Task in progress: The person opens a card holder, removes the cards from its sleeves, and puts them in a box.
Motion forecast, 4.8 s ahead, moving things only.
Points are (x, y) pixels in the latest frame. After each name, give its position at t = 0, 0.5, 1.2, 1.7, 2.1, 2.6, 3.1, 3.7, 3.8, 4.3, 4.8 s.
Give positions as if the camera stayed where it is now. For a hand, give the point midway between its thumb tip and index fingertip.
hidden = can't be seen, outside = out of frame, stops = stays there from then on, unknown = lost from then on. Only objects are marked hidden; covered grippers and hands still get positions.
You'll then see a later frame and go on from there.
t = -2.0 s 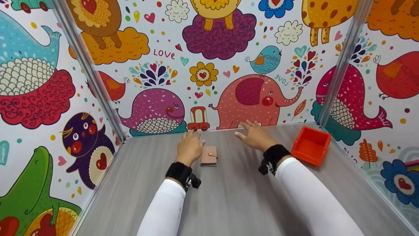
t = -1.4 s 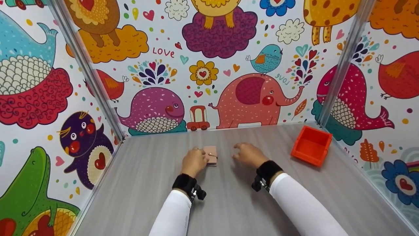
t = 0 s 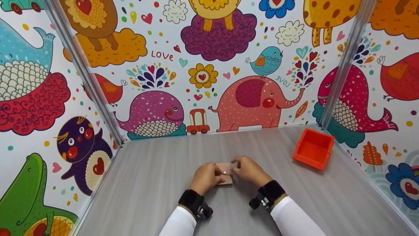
left hand: (222, 180) (226, 187) (226, 190) (225, 189) (224, 188) (226, 189) (226, 186) (226, 182) (226, 182) (224, 183) (219, 177)
right hand: (231, 170) (228, 177) (229, 182) (230, 181) (232, 181) (238, 179) (242, 180) (236, 174) (236, 174) stops

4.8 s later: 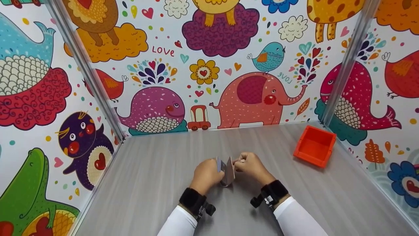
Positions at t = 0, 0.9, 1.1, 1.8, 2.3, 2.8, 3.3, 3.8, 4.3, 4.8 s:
pink card holder: (226, 172) (232, 175) stops
left hand: (219, 174) (215, 181) (215, 181) (219, 175) (219, 178) (220, 181) (220, 183) (222, 183) stops
right hand: (239, 168) (253, 175) (251, 176) (248, 163) (233, 172) (234, 170) (233, 170) (233, 172) stops

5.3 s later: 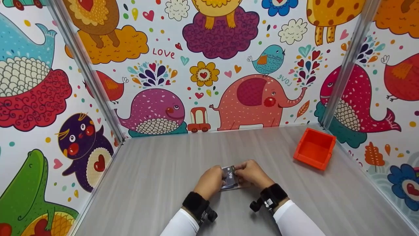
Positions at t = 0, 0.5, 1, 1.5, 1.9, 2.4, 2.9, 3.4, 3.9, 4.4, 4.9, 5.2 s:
black VIP card: (228, 176) (229, 175) (229, 175) (230, 175) (237, 169) (257, 154) (289, 143) (306, 143) (308, 145) (305, 151) (300, 154) (302, 155)
right hand: (235, 175) (232, 176) (231, 176) (233, 176) (239, 171) (259, 155) (291, 145) (308, 146) (314, 152) (312, 156) (307, 160) (306, 162)

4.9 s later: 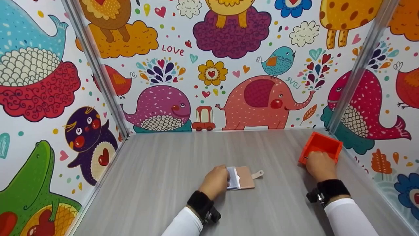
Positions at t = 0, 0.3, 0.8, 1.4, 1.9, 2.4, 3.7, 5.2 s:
black VIP card: (306, 158) (308, 159) (312, 160) (316, 161) stops
right hand: (313, 164) (312, 166) (310, 165) (276, 154) (248, 165) (246, 178) (246, 178) (237, 182)

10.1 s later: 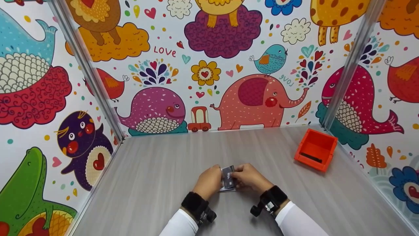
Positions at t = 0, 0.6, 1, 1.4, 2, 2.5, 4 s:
black VIP card: (228, 177) (228, 177) (232, 175) (239, 171) (257, 153) (273, 146) (307, 153)
right hand: (230, 178) (230, 179) (234, 178) (242, 173) (260, 155) (276, 149) (315, 160)

